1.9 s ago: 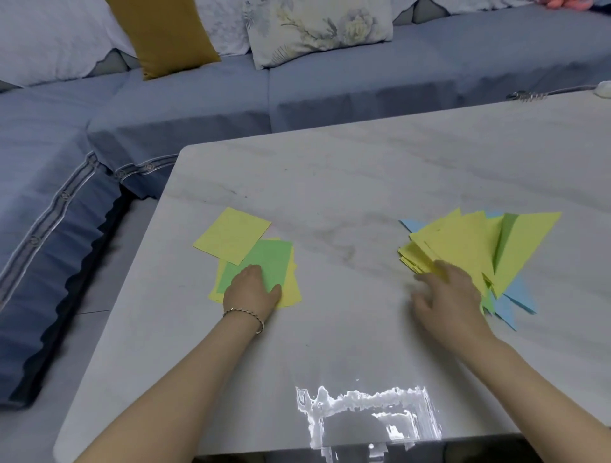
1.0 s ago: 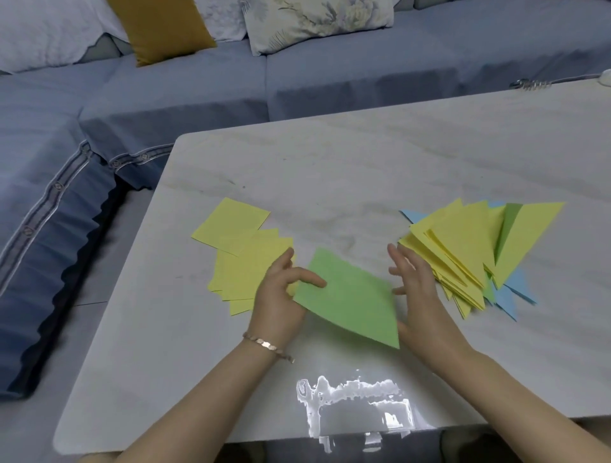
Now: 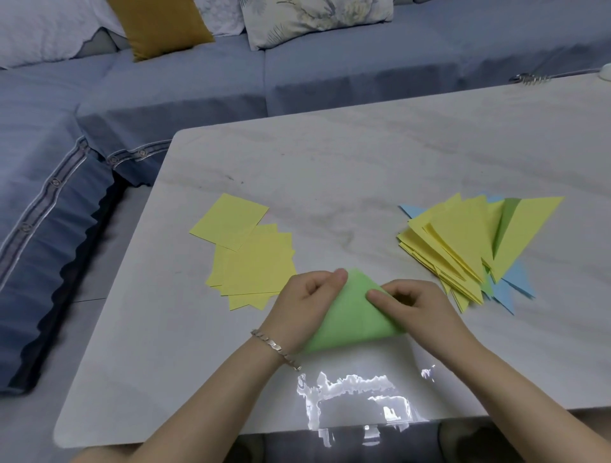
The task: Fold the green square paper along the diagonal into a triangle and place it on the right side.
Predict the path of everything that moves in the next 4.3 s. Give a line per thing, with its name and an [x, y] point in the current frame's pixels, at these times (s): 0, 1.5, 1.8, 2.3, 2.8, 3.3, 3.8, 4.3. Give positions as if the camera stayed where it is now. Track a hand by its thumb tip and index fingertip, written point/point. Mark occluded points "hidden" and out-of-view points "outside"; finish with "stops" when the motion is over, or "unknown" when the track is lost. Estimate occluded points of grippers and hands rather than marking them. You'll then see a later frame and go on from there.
green square paper: [353, 315] [371, 318] [371, 323] [359, 303] [357, 296] [358, 297] [356, 299] [458, 228]
left hand: [355, 267]/[344, 298] [350, 288]/[357, 274] [358, 290]/[359, 282] [358, 278]/[356, 277] [343, 279]/[340, 279] [342, 280]/[340, 280] [340, 282]/[338, 283] [277, 283]/[268, 257]
right hand: [364, 292]/[367, 307] [375, 286]/[371, 279] [374, 288]/[368, 285] [376, 277]/[372, 272] [344, 338]/[339, 332] [360, 323]/[357, 319] [392, 317]/[382, 284] [472, 253]/[451, 239]

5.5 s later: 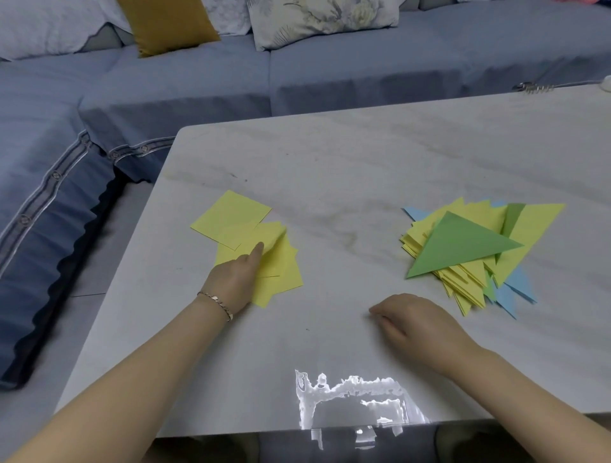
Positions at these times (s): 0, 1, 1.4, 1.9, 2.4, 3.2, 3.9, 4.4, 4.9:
yellow square paper: [262, 248] [353, 306] [356, 299] [370, 328] [375, 330] [364, 326] [357, 303] stops
left hand: [246, 270]/[260, 235] [344, 285]/[338, 276] [337, 306]/[353, 279] [363, 309]/[359, 307] [360, 306]/[367, 293] [363, 293]/[364, 293] [340, 285]/[341, 284] stops
right hand: [379, 310]/[362, 300] [378, 331]/[362, 328] [377, 325]/[372, 326] [365, 307]/[376, 313] [372, 301]/[377, 293] [365, 293]/[361, 293] [340, 346]/[333, 340] [354, 333]/[350, 327] [407, 308]/[411, 300]

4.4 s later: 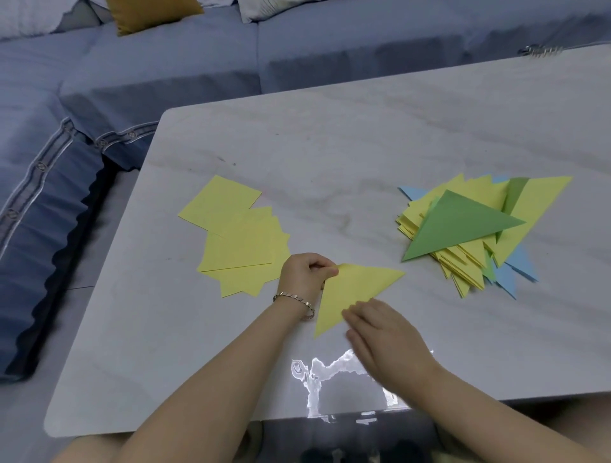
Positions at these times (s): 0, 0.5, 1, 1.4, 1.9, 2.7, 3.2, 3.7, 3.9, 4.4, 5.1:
yellow square paper: [350, 289] [350, 293] [334, 283] [417, 228] [448, 233] stops
yellow square paper: [238, 239] [238, 239] [238, 239] [238, 239] [239, 235] [348, 292] [338, 303] [355, 305] [361, 310] [364, 307] [345, 298]
left hand: [335, 271]/[336, 271] [334, 270]/[335, 270] [312, 265]/[309, 264] [296, 258]/[294, 242] [250, 258]/[262, 229] [300, 265]/[319, 270] [317, 270]/[329, 260] [348, 270]/[359, 276] [354, 281]/[354, 269] [349, 277]/[354, 262] [342, 270]/[343, 268]
right hand: [347, 320]/[345, 314] [403, 292]/[407, 284] [412, 267]/[386, 247] [452, 240]/[418, 219] [412, 278]/[400, 267] [371, 303]/[343, 273] [361, 325]/[350, 324] [359, 280]/[366, 286] [357, 281]/[369, 276] [366, 278]/[363, 262] [363, 294]/[357, 292]

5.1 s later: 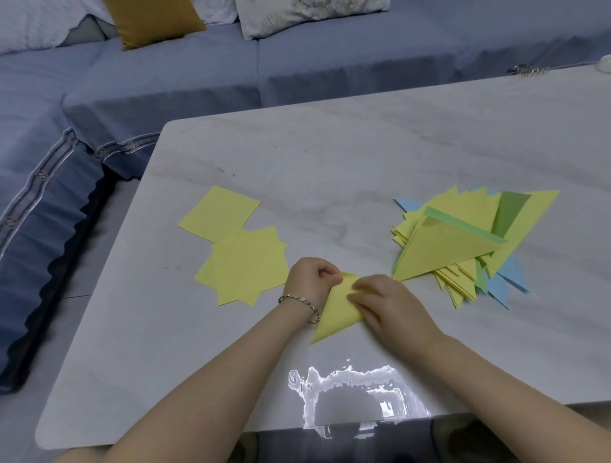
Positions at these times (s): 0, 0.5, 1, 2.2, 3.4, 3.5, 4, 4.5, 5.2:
yellow square paper: [341, 307] [353, 300] [356, 300] [355, 308] [448, 267] stops
yellow square paper: [249, 263] [249, 263] [249, 263] [249, 263] [283, 260] [307, 260] [332, 313] [336, 314] [340, 300]
left hand: [338, 280]/[339, 277] [336, 280]/[339, 279] [336, 280]/[338, 279] [341, 282]/[339, 282] [262, 280]/[258, 276] [290, 284]/[293, 276] [326, 288]/[317, 286] [324, 289]/[322, 283] [335, 268]/[332, 271]
right hand: [359, 304]/[352, 302] [360, 338]/[343, 323] [340, 348]/[312, 342] [376, 322]/[358, 313] [369, 322]/[353, 280] [357, 313]/[352, 269] [356, 329]/[345, 332] [367, 321]/[350, 330] [356, 326]/[352, 331]

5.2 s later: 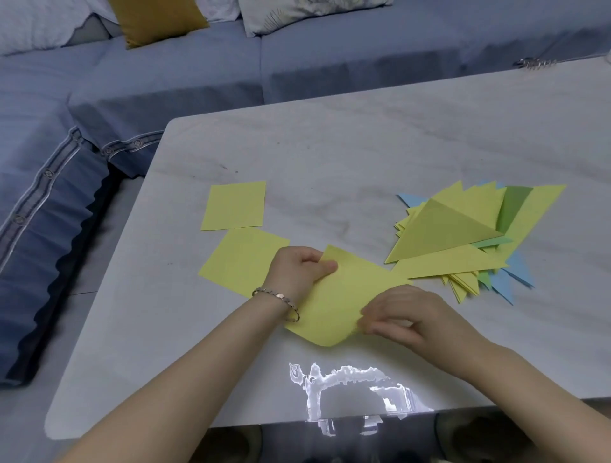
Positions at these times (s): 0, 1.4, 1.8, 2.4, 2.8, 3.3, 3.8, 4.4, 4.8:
yellow square paper: [342, 294] [360, 318] [334, 298] [341, 296] [340, 295] [341, 299] [353, 298] [439, 241] [431, 239]
left hand: [337, 263]/[334, 266] [358, 286]/[357, 275] [335, 270]/[336, 268] [327, 278]/[328, 276] [328, 278]/[328, 276] [329, 278]/[328, 276] [340, 275]/[337, 275] [255, 274]/[206, 253] [252, 275]/[210, 263]
right hand: [358, 320]/[355, 325] [365, 283]/[362, 277] [355, 297]/[350, 290] [320, 342]/[311, 332] [318, 345]/[310, 337] [386, 306]/[387, 296] [377, 314]/[352, 306] [437, 265]/[436, 255] [376, 298]/[365, 296]

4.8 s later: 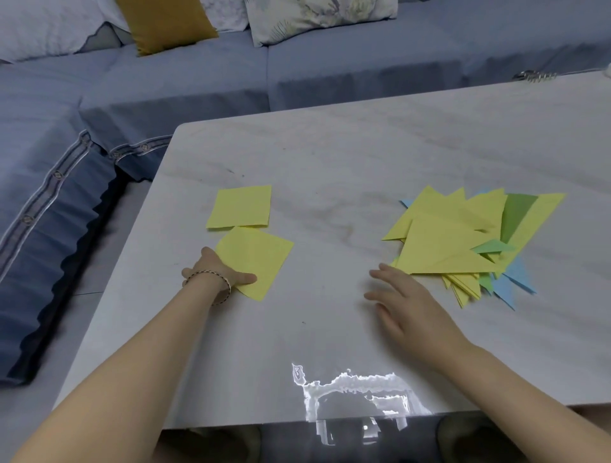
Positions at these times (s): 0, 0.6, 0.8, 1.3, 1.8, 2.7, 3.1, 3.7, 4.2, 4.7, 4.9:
yellow square paper: [252, 261] [336, 304] [337, 299] [359, 309] [361, 316] [338, 297] [346, 295] [347, 295] [349, 293] [409, 241] [421, 254]
left hand: [256, 277]/[215, 264] [308, 282]/[305, 279] [316, 271]/[317, 272] [359, 272]/[361, 269] [356, 290]/[357, 281] [339, 271]/[338, 268] [335, 275]/[334, 275] [334, 276]/[335, 274] [334, 273]/[331, 271] [328, 248]/[329, 252] [281, 235]/[272, 224]
right hand: [379, 300]/[368, 298] [373, 308]/[354, 312] [367, 321]/[353, 320] [358, 291]/[365, 296] [360, 289]/[364, 279] [357, 298]/[350, 289] [346, 330]/[341, 320] [348, 323]/[345, 315] [385, 322]/[370, 292] [436, 242]/[422, 232] [447, 271]/[439, 264]

